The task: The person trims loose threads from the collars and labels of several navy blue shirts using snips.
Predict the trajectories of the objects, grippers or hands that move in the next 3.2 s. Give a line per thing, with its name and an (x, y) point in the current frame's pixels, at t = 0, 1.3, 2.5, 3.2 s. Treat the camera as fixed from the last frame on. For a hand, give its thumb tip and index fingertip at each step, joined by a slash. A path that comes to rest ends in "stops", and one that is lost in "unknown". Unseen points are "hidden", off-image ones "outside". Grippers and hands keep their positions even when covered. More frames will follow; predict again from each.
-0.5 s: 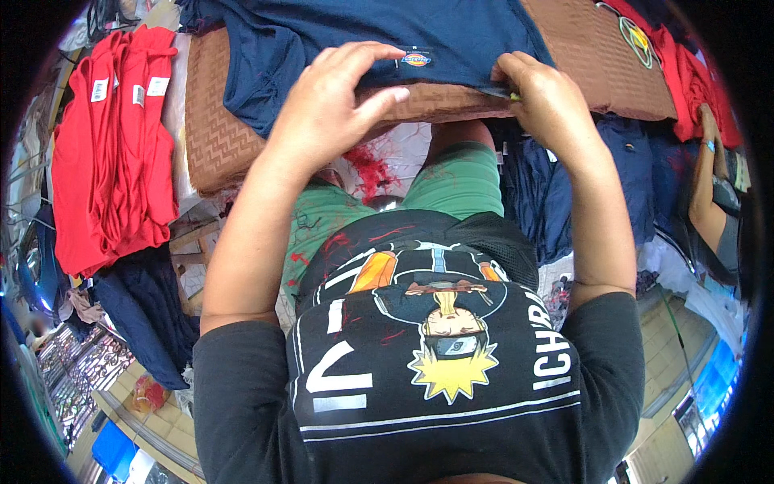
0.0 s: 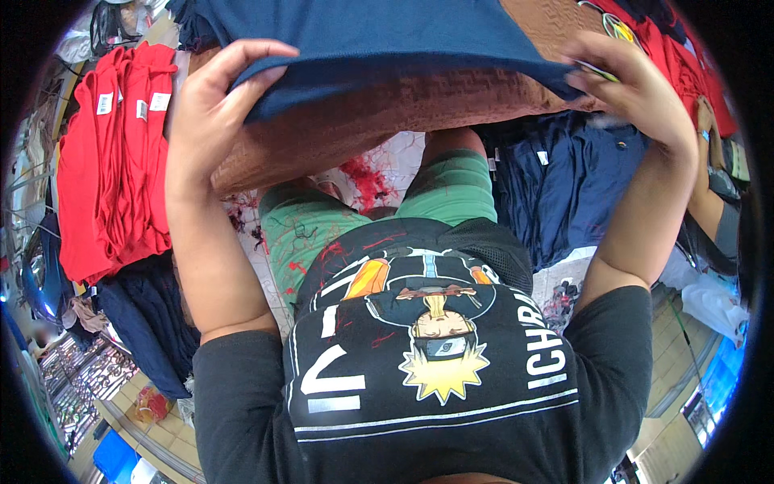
navy blue shirt: (375, 36) (371, 43) (366, 53) (361, 47)
yellow and black thread snips: (595, 71) (484, 61) (506, 74) (462, 79)
left hand: (275, 67)/(285, 50) (366, 98)/(347, 87) (312, 64)/(320, 44) (408, 99)/(413, 71)
right hand: (574, 75)/(563, 57) (483, 64)/(467, 35) (462, 64)/(463, 53) (429, 86)/(426, 93)

